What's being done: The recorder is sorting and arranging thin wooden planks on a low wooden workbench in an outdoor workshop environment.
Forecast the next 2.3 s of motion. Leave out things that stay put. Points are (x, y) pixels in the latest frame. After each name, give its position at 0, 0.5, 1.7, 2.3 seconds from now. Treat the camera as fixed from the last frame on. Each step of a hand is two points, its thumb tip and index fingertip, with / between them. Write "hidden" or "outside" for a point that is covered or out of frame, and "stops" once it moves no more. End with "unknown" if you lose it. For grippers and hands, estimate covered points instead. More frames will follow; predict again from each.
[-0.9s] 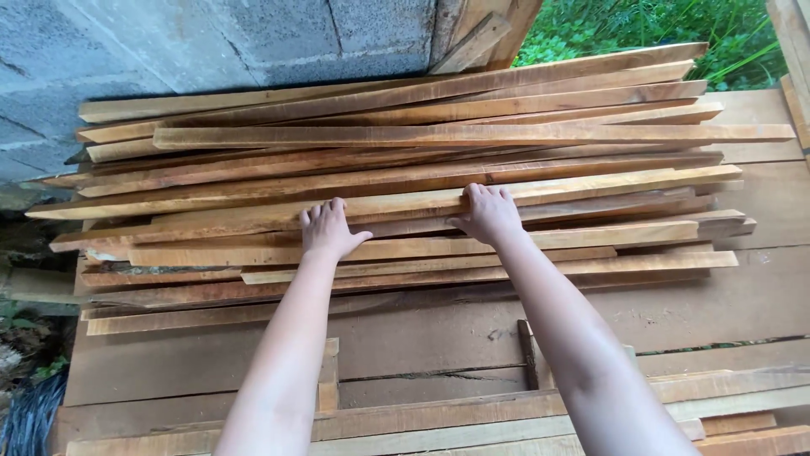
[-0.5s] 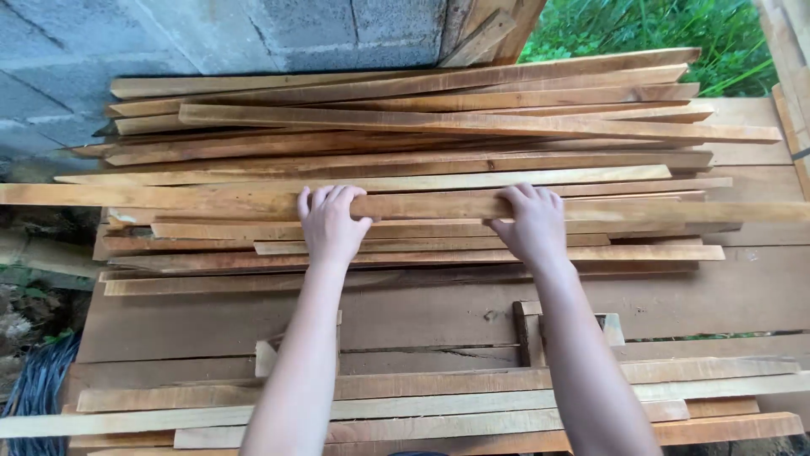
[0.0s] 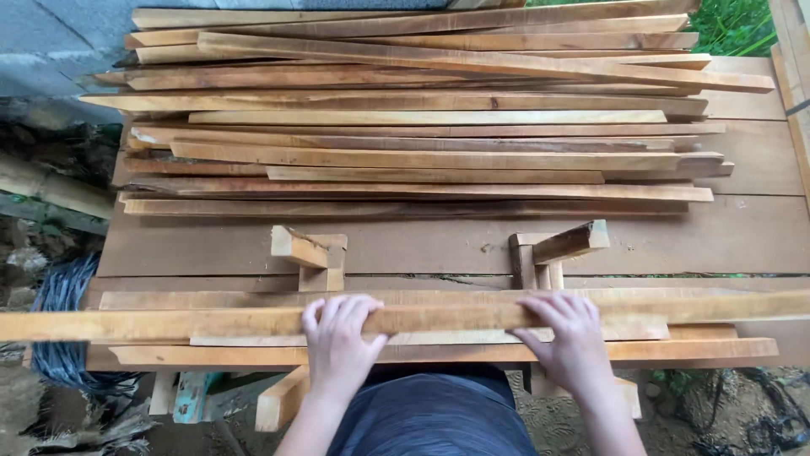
long orange-tan wooden plank: (433, 315) (427, 357) (445, 348) (441, 344)
left hand: (389, 330)/(380, 304) (384, 374)/(375, 345) (428, 333)/(404, 290) (428, 326)/(407, 278)
right hand: (509, 332)/(519, 299) (497, 373)/(505, 342) (459, 363)/(471, 340) (452, 359)/(463, 338)

